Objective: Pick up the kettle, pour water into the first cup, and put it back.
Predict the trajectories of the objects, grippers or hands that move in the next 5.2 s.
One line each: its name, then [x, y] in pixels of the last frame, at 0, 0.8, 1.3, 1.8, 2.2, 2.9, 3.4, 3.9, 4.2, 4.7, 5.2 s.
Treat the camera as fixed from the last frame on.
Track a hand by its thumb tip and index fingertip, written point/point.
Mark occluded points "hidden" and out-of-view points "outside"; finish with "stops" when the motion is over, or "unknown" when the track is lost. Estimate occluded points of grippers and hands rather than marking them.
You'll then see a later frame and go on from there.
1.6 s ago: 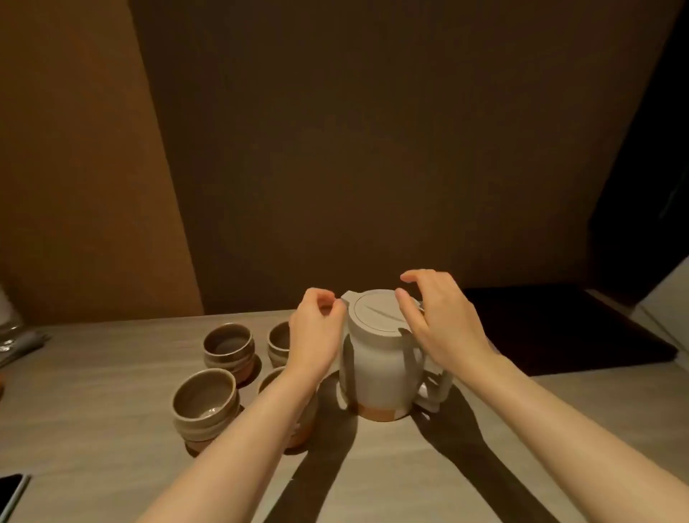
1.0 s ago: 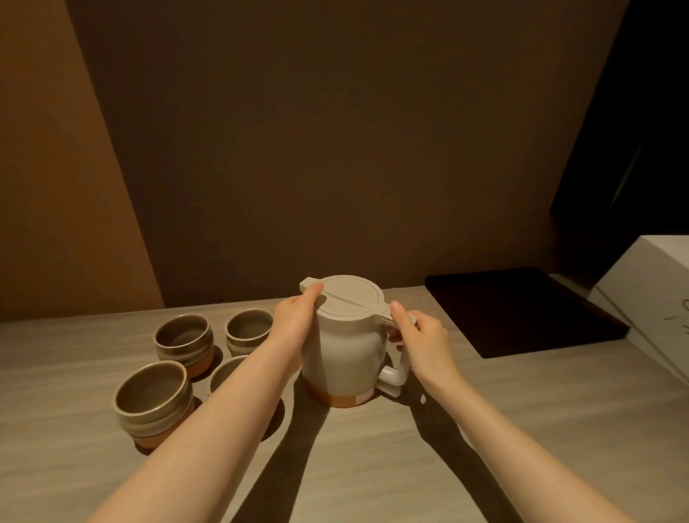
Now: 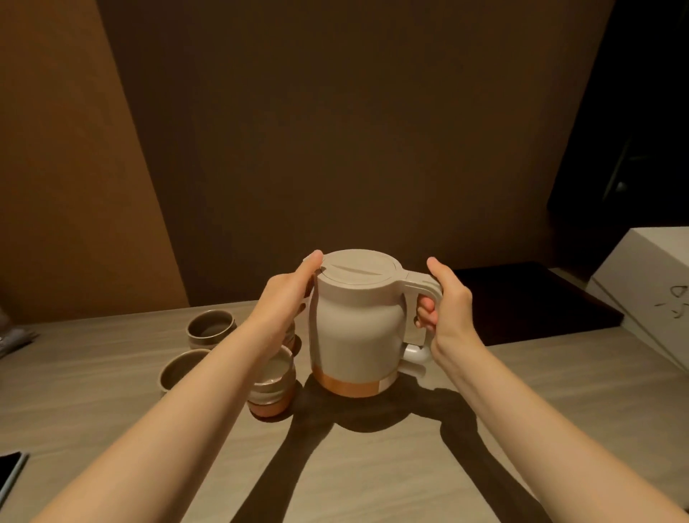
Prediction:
white kettle with orange base: [358, 324] [362, 344] [368, 363] [353, 363] [336, 375] [336, 383] [338, 379] [345, 380] stops
small ribbed ceramic cup: [269, 382] [267, 376] [265, 370] [250, 342] [237, 340] [234, 347] [236, 353] [247, 362] [252, 365] stops
left hand: [323, 248]/[316, 264] [297, 391]/[234, 359] [298, 387]/[243, 356] [284, 363]/[230, 313] [271, 368]/[222, 310] [267, 380]/[218, 317] [269, 383]/[225, 318] [280, 390]/[234, 329] [286, 393]/[239, 334] stops
right hand: [426, 262]/[425, 295] [435, 261]/[429, 297] [441, 279]/[434, 318] [442, 250]/[440, 299] [422, 245]/[421, 298] [401, 243]/[415, 298] [386, 232]/[409, 286] [381, 234]/[405, 289] stops

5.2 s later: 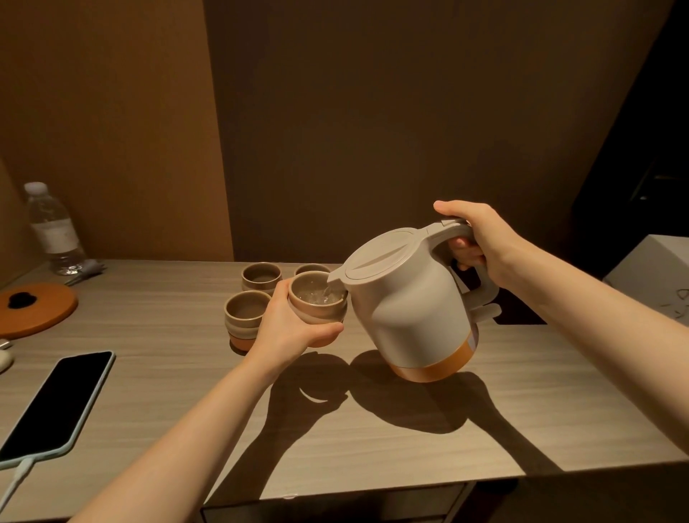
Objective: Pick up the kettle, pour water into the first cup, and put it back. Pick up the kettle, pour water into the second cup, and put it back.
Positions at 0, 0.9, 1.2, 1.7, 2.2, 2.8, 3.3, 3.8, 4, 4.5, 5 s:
white kettle with orange base: [409, 305] [413, 305] [413, 307] [413, 309] [410, 308] [414, 315] [408, 316] [406, 316] [405, 316] [402, 319] [387, 324]
small ribbed ceramic cup: [318, 301] [330, 298] [330, 300] [334, 300] [353, 286] [369, 300] [359, 302] [354, 298] [352, 300] [335, 324] [335, 324]
left hand: [345, 325]/[305, 275] [349, 325]/[310, 275] [351, 327]/[311, 277] [350, 327]/[311, 278] [356, 315]/[319, 268] [357, 334]/[323, 293] [342, 342]/[307, 302] [341, 338]/[306, 299] [342, 341]/[305, 299] [315, 344]/[289, 303] [265, 321]/[224, 290]
right hand: [436, 203]/[457, 240] [440, 203]/[459, 238] [439, 204]/[458, 239] [442, 210]/[456, 245] [463, 228]/[472, 264] [471, 250]/[472, 282] [462, 257]/[462, 283] [459, 256]/[456, 283] [459, 255]/[456, 282] [459, 253]/[460, 286] [449, 250]/[449, 286]

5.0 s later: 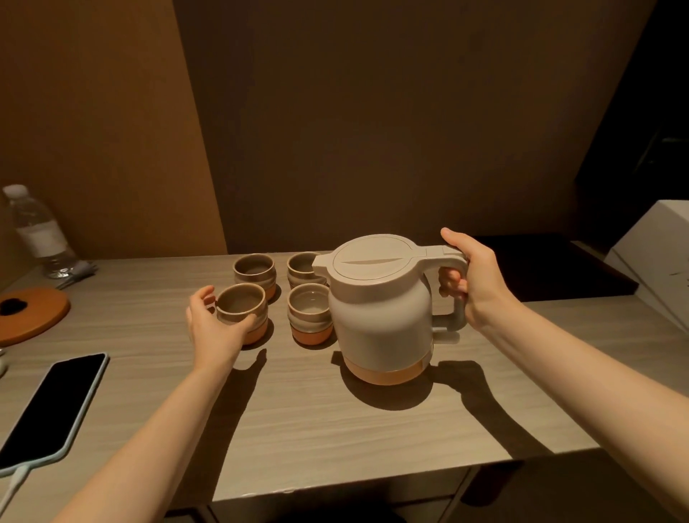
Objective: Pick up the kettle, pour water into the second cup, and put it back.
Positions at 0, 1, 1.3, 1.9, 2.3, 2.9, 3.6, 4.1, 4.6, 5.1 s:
white kettle with orange base: [380, 311] [379, 318] [384, 323] [391, 323] [404, 326] [413, 324] stops
small ribbed ceramic cup: [243, 313] [236, 318] [242, 320] [291, 312] [307, 321] [313, 321] [310, 326] [307, 332] [307, 334] [311, 336]
left hand: [257, 314]/[212, 285] [265, 333]/[219, 308] [273, 341]/[226, 303] [324, 341]/[280, 287] [337, 352]/[296, 294] [344, 354]/[302, 296] [339, 360]/[298, 300] [336, 366]/[297, 307] [337, 367]/[298, 309] [340, 373]/[300, 313]
right hand: [442, 229]/[444, 268] [436, 238]/[434, 273] [442, 235]/[443, 273] [446, 224]/[457, 265] [446, 226]/[464, 262] [436, 220]/[457, 249] [423, 222]/[451, 249] [416, 223]/[445, 253] [411, 221]/[443, 253] [407, 219]/[438, 248]

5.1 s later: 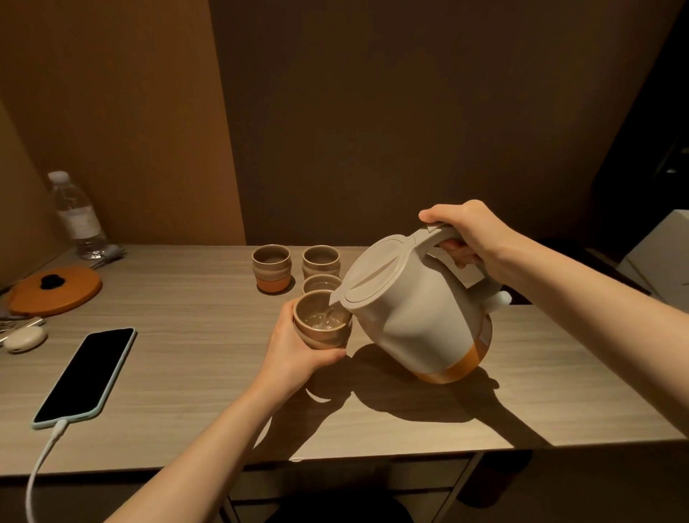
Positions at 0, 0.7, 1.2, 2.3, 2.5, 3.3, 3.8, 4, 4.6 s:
white kettle with orange base: [418, 310] [422, 308] [421, 310] [418, 311] [416, 313] [408, 300] [407, 284] [402, 286] [392, 287]
small ribbed ceramic cup: [323, 320] [327, 324] [325, 323] [322, 325] [322, 325] [317, 294] [286, 276] [275, 282] [266, 298]
left hand: [349, 355]/[315, 298] [352, 358]/[317, 301] [350, 357]/[315, 300] [349, 359]/[314, 302] [349, 358]/[313, 301] [344, 320]/[306, 270] [311, 300]/[275, 262] [299, 305]/[264, 265] [289, 319]/[253, 285]
right hand: [419, 213]/[446, 240] [423, 209]/[448, 238] [421, 212]/[445, 240] [415, 211]/[447, 240] [422, 212]/[451, 239] [468, 217]/[475, 251] [472, 217]/[471, 244] [463, 221]/[459, 246] [446, 225]/[442, 250]

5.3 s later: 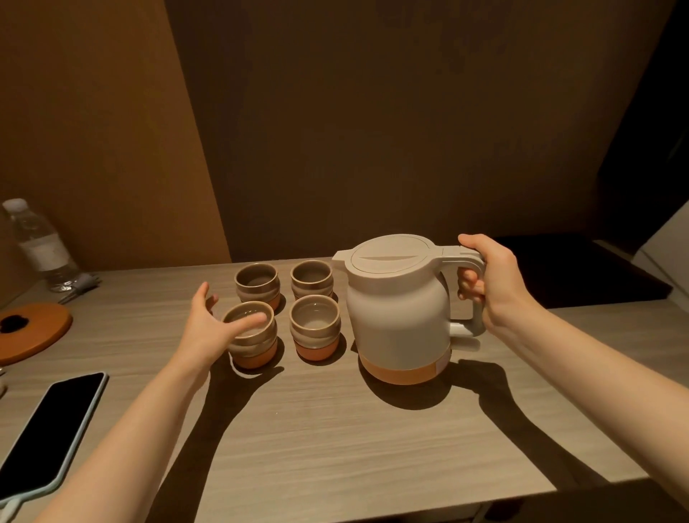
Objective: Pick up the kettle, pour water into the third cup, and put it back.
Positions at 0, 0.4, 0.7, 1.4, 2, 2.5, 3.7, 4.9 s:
white kettle with orange base: [398, 311] [410, 298] [416, 293] [422, 295] [416, 292] [403, 339] [403, 385] [387, 380]
small ribbed ceramic cup: [312, 279] [312, 279] [316, 278] [316, 272] [309, 264] [300, 318] [301, 378] [287, 391]
left hand: [265, 313]/[209, 279] [313, 277]/[284, 250] [328, 287]/[304, 265] [332, 282]/[301, 257] [330, 266]/[290, 224] [326, 330]/[290, 281] [328, 395]/[289, 338] [316, 408]/[276, 353]
right hand: [458, 236]/[456, 267] [471, 225]/[473, 256] [472, 224]/[474, 253] [476, 231]/[475, 257] [490, 199]/[493, 240] [474, 227]/[481, 276] [436, 278]/[447, 317] [382, 274]/[402, 304]

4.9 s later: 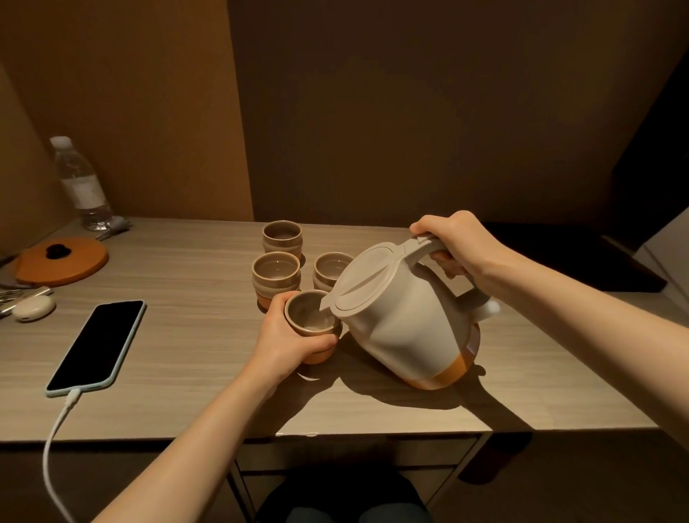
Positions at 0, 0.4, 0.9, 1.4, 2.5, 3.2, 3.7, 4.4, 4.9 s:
white kettle with orange base: [407, 316] [405, 315] [404, 315] [404, 314] [408, 311] [417, 303] [421, 302] stops
small ribbed ceramic cup: [313, 325] [311, 327] [310, 331] [312, 331] [317, 332] [322, 332] stops
left hand: [338, 341]/[305, 293] [336, 344]/[305, 295] [334, 347]/[302, 299] [335, 349]/[305, 300] [340, 349]/[311, 301] [345, 351]/[315, 300] stops
right hand: [412, 225]/[427, 252] [401, 226]/[414, 253] [402, 222]/[416, 252] [398, 223]/[414, 252] [397, 219]/[416, 246] [397, 208]/[423, 235] stops

